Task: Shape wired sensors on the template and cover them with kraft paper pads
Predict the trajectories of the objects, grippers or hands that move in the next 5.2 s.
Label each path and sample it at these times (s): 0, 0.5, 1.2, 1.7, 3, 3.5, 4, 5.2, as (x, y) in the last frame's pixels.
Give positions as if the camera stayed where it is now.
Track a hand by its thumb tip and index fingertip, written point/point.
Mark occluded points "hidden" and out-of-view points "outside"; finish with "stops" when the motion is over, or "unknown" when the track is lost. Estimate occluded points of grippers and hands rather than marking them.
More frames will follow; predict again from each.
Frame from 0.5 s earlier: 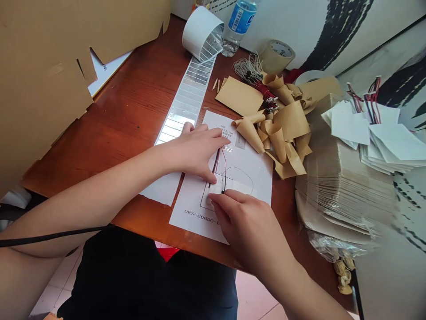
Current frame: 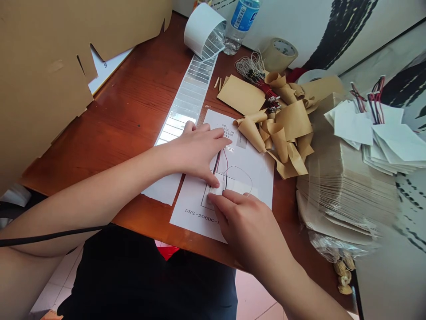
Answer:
left hand: (219, 183)/(229, 147) (219, 186)/(230, 144) (219, 186)/(229, 146) (216, 193)/(231, 146) (215, 197)/(229, 150) (213, 198)/(227, 151) (212, 199)/(228, 151) (215, 201)/(229, 162)
right hand: (231, 205)/(213, 205) (231, 212)/(221, 217) (226, 216)/(209, 214) (226, 218)/(210, 216) (226, 222)/(229, 237) (226, 224)/(223, 235) (225, 217)/(225, 229) (226, 201)/(222, 206)

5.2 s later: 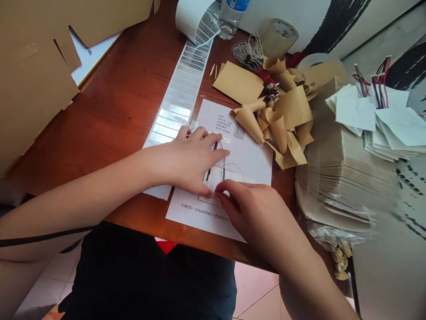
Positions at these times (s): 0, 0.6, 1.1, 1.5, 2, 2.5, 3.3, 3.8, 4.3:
left hand: (211, 195)/(225, 154) (207, 196)/(224, 156) (206, 197)/(230, 150) (206, 194)/(228, 149) (211, 195)/(227, 151) (214, 195)/(227, 141) (209, 146)/(224, 134) (218, 158)/(224, 150) (220, 157)/(221, 155)
right hand: (222, 194)/(219, 199) (225, 192)/(217, 199) (219, 189)/(221, 197) (221, 188)/(217, 191) (221, 185)/(220, 188) (237, 176)/(232, 164) (232, 163)/(230, 171) (233, 156)/(229, 165) (240, 177)/(220, 178)

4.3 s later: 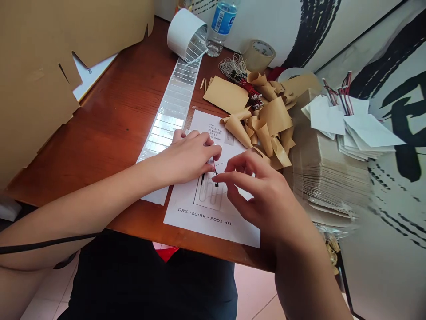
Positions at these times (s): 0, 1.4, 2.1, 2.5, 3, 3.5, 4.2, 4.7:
left hand: (213, 163)/(213, 161) (196, 151)/(213, 146) (207, 151)/(210, 151) (204, 144)/(208, 153) (211, 147)/(208, 153) (206, 143)/(210, 152) (210, 146)/(209, 154) (210, 148)/(209, 153)
right hand: (230, 181)/(212, 182) (226, 180)/(218, 179) (226, 179)/(219, 185) (215, 183)/(211, 190) (215, 186)/(208, 193) (222, 181)/(216, 184) (216, 190)/(202, 193) (217, 188)/(205, 191)

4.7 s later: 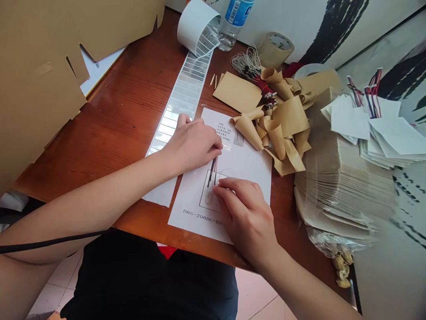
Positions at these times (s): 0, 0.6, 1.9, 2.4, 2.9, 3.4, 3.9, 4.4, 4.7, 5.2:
left hand: (218, 148)/(217, 153) (217, 152)/(217, 152) (219, 159)/(218, 153) (221, 163)/(217, 156) (219, 185)/(222, 153) (218, 186)/(219, 154) (218, 184)/(218, 150) (217, 184)/(220, 150) (216, 189)/(220, 150) (218, 183)/(220, 151)
right hand: (225, 191)/(212, 194) (221, 190)/(211, 196) (218, 190)/(210, 195) (223, 197)/(211, 197) (235, 173)/(226, 166) (230, 169)/(224, 167) (239, 166)/(224, 164) (235, 168)/(228, 166) (236, 171)/(234, 165) (236, 169)/(232, 168)

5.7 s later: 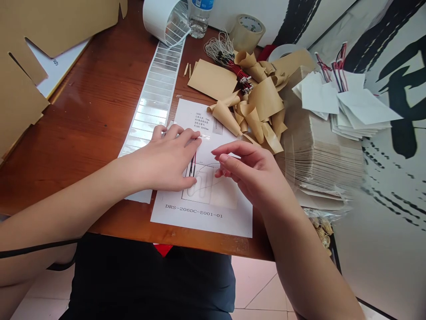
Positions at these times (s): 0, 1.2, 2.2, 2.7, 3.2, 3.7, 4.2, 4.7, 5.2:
left hand: (195, 177)/(199, 143) (192, 177)/(199, 144) (196, 177)/(198, 145) (194, 175)/(198, 144) (195, 170)/(198, 145) stops
right hand: (215, 156)/(214, 155) (222, 149)/(222, 144) (208, 166)/(204, 165) (204, 167)/(200, 172) (204, 167)/(199, 173) (204, 166)/(196, 171) (203, 167)/(195, 172) (203, 168)/(194, 173) (207, 162)/(200, 164)

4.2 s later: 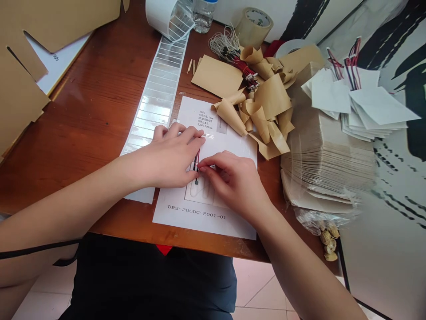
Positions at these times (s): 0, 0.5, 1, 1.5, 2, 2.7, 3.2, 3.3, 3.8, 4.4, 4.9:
left hand: (196, 169)/(202, 145) (199, 167)/(202, 144) (198, 167)/(201, 143) (200, 166)/(202, 143) (195, 162)/(201, 142) (199, 161)/(200, 143) (201, 162)/(201, 144) (200, 161)/(201, 143) (200, 161)/(201, 142) (203, 160)/(201, 143) (202, 164)/(200, 145)
right hand: (207, 167)/(198, 172) (207, 168)/(197, 173) (211, 162)/(203, 164) (210, 166)/(203, 171) (210, 173)/(201, 176) (213, 174)/(204, 175) (215, 172)/(207, 175) (215, 172)/(206, 175) (217, 174)/(205, 180) (216, 175)/(208, 185) (219, 171)/(205, 176)

